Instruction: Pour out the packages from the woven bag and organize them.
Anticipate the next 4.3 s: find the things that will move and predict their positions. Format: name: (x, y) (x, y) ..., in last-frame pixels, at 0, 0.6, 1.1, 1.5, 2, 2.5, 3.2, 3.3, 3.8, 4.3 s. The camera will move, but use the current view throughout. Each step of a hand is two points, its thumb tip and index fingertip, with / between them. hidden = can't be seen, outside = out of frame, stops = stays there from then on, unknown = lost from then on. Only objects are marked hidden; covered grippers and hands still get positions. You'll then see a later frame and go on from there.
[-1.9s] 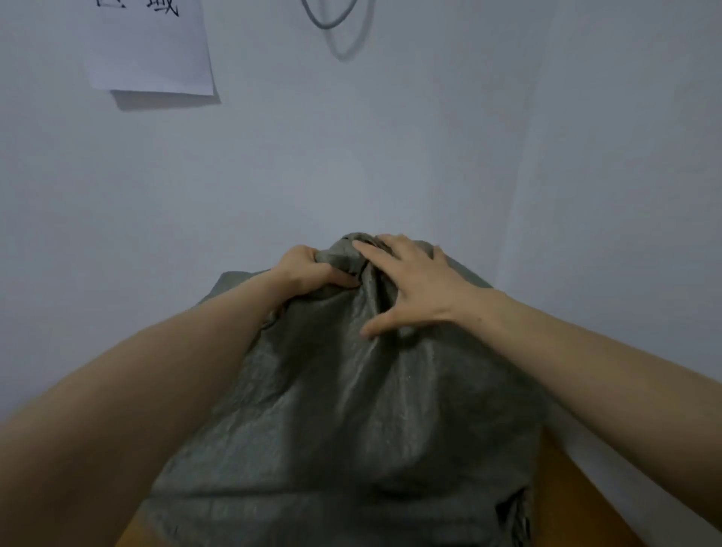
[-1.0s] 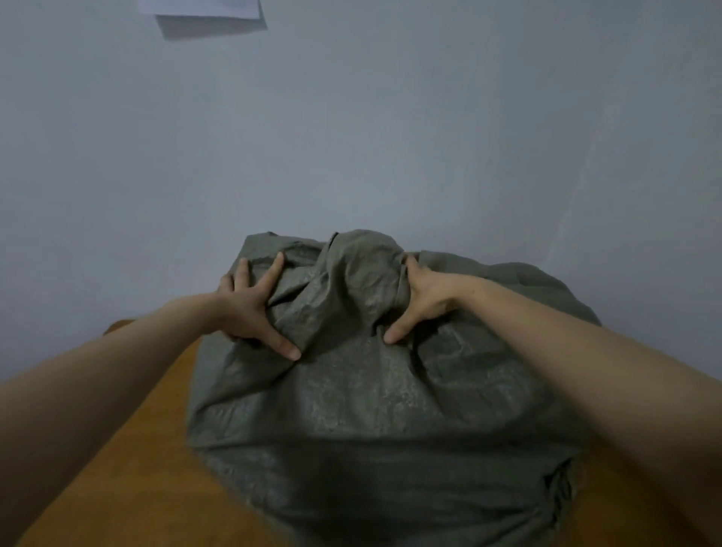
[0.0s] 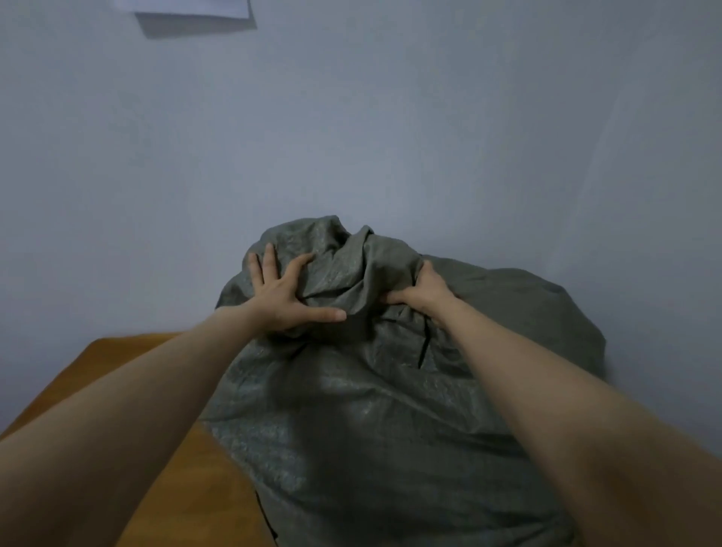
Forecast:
gray-green woven bag: (400, 395) (394, 330) (399, 276) (408, 252) (409, 264) (407, 291) (424, 363) (424, 365) (405, 380) (404, 394)
left hand: (343, 316)/(312, 253) (366, 224)/(300, 177) (393, 173)/(290, 78) (368, 81)/(287, 7) (330, 94)/(333, 95) (415, 154)/(327, 37) (444, 239)/(408, 198) (436, 227)/(396, 205) (416, 227)/(367, 217) (388, 287)/(406, 229)
right hand: (378, 298)/(407, 268) (426, 183)/(441, 158) (447, 104)/(465, 60) (455, 66)/(485, 17) (457, 82)/(487, 32) (467, 116)/(486, 92) (472, 223)/(467, 236) (468, 193)/(489, 171) (416, 285)/(403, 213) (426, 298)/(431, 217)

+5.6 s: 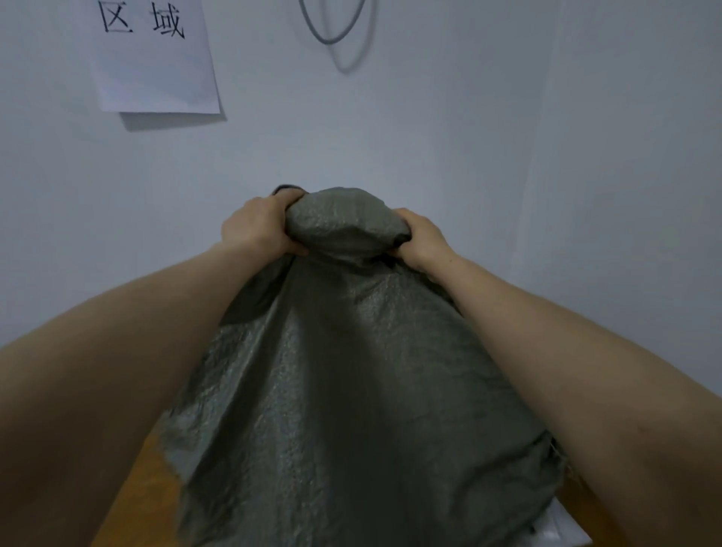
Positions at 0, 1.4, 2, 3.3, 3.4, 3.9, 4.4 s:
gray-green woven bag: (361, 383) (359, 463) (342, 464) (346, 404) (344, 416) (367, 450) (376, 439)
left hand: (311, 252)/(306, 192) (365, 367)/(340, 324) (225, 343)/(210, 353) (231, 203)/(230, 226) (232, 226)/(230, 251) (373, 377)/(357, 289) (370, 398)/(360, 339)
right hand: (383, 245)/(381, 214) (379, 392)/(373, 306) (365, 373)/(371, 333) (382, 307)/(400, 278) (382, 318)/(399, 288) (372, 358)/(373, 346) (466, 312)/(503, 296)

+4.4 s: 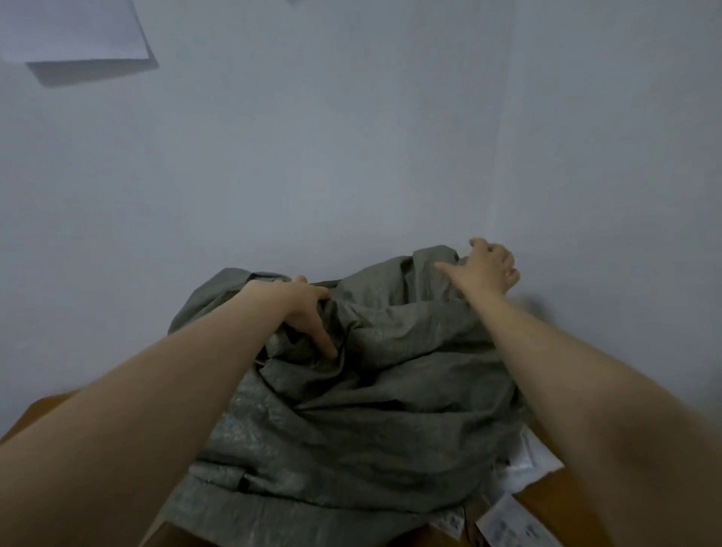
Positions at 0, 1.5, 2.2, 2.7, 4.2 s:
gray-green woven bag: (350, 395) (321, 371) (316, 334) (319, 358) (291, 408)
left hand: (338, 355)/(328, 299) (354, 254)/(340, 223) (319, 191)/(321, 174) (351, 237)/(350, 222) (257, 339)/(239, 277)
right hand: (436, 264)/(474, 245) (379, 255)/(375, 218) (443, 199)/(431, 188) (409, 266)/(426, 193) (303, 334)/(302, 291)

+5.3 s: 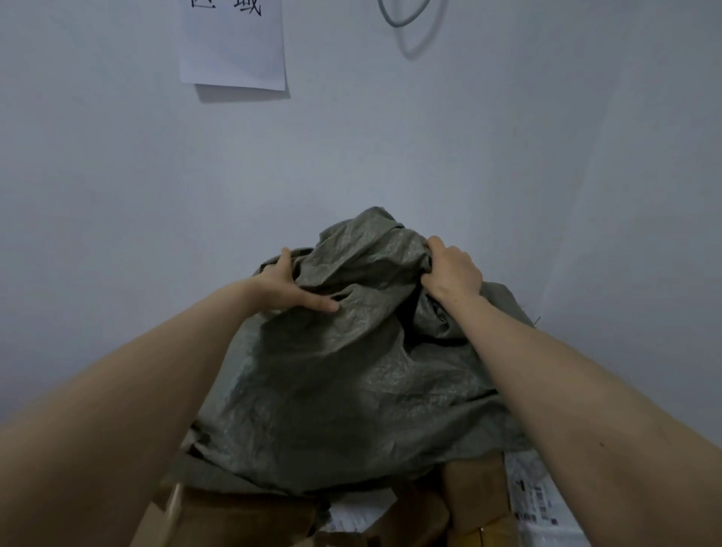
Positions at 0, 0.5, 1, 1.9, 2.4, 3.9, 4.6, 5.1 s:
gray-green woven bag: (361, 361) (361, 340) (393, 305) (419, 289) (449, 258) (479, 306) (502, 173) (472, 275)
left hand: (345, 304)/(297, 251) (284, 302)/(279, 293) (325, 284)/(267, 224) (339, 231)/(338, 220) (373, 189)/(374, 180) (494, 209)/(417, 139) (396, 82)/(385, 97) (369, 153)/(394, 160)
right hand: (428, 271)/(429, 248) (433, 255)/(438, 234) (480, 218)/(490, 196) (516, 230)/(520, 209) (564, 221)/(569, 196) (543, 206)/(565, 181) (709, 122)/outside (558, 152)/(512, 180)

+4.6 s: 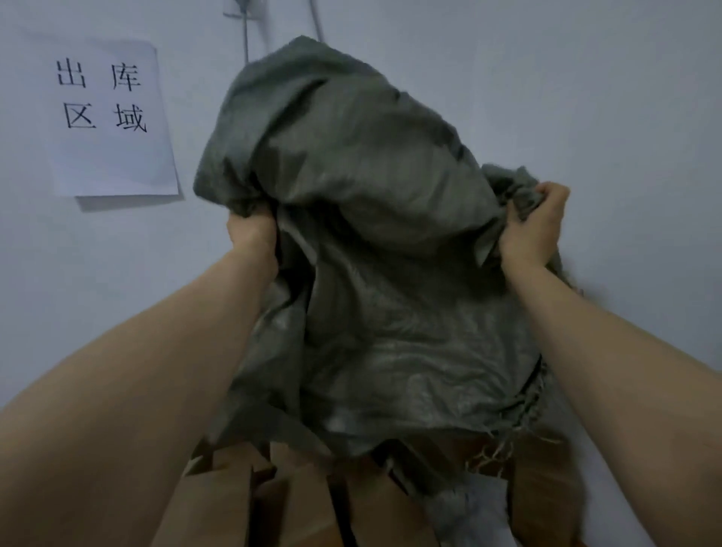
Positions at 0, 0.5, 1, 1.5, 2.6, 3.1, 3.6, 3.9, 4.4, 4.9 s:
gray-green woven bag: (378, 259) (370, 357) (357, 342) (372, 297) (369, 321) (366, 325) (349, 332) (355, 337) (354, 364) (358, 357)
left hand: (268, 193)/(263, 204) (257, 252)/(285, 254) (252, 243)/(269, 234) (285, 250)/(269, 237) (405, 252)/(338, 176) (363, 219)/(333, 194) (334, 165)/(335, 205) (327, 172)/(343, 210) (361, 282)/(317, 179) (311, 221)/(268, 203)
right hand: (519, 206)/(532, 196) (408, 245)/(387, 265) (424, 234)/(434, 212) (458, 213)/(469, 196) (424, 215)/(413, 221) (412, 230)/(431, 202) (321, 270)/(409, 151) (348, 226)/(390, 153) (362, 256)/(351, 213) (354, 358)/(409, 248)

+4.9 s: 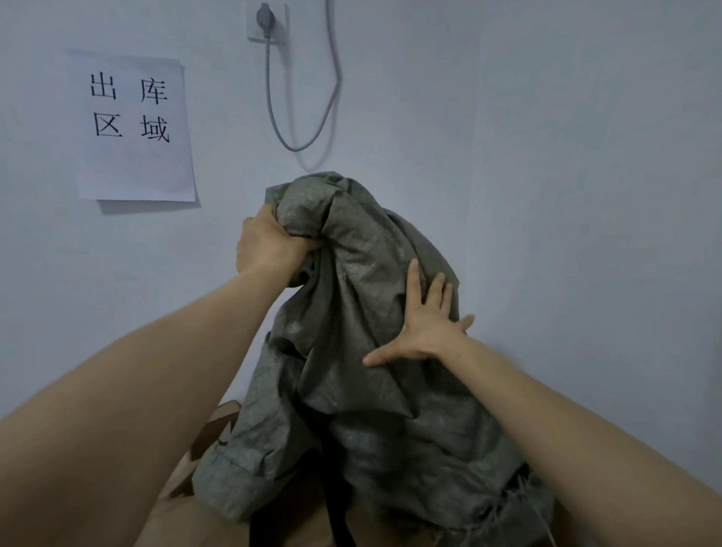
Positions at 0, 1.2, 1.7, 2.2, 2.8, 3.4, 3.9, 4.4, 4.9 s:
gray-green woven bag: (367, 361) (391, 331) (397, 331) (365, 290) (382, 292) (380, 306) (355, 310) (342, 292) (283, 258)
left hand: (328, 233)/(288, 215) (372, 252)/(291, 185) (327, 233)/(291, 226) (296, 210)/(274, 239) (305, 238)/(263, 246) (343, 282)/(302, 243) (304, 268)/(265, 240) (274, 263)/(255, 263) (240, 270)/(239, 282)
right hand: (362, 362)/(416, 261) (361, 268)/(365, 226) (351, 292)/(369, 187) (372, 315)/(431, 239) (373, 290)/(405, 249) (342, 310)/(359, 261) (429, 276)/(410, 253) (366, 314)/(374, 271) (313, 234)/(326, 245)

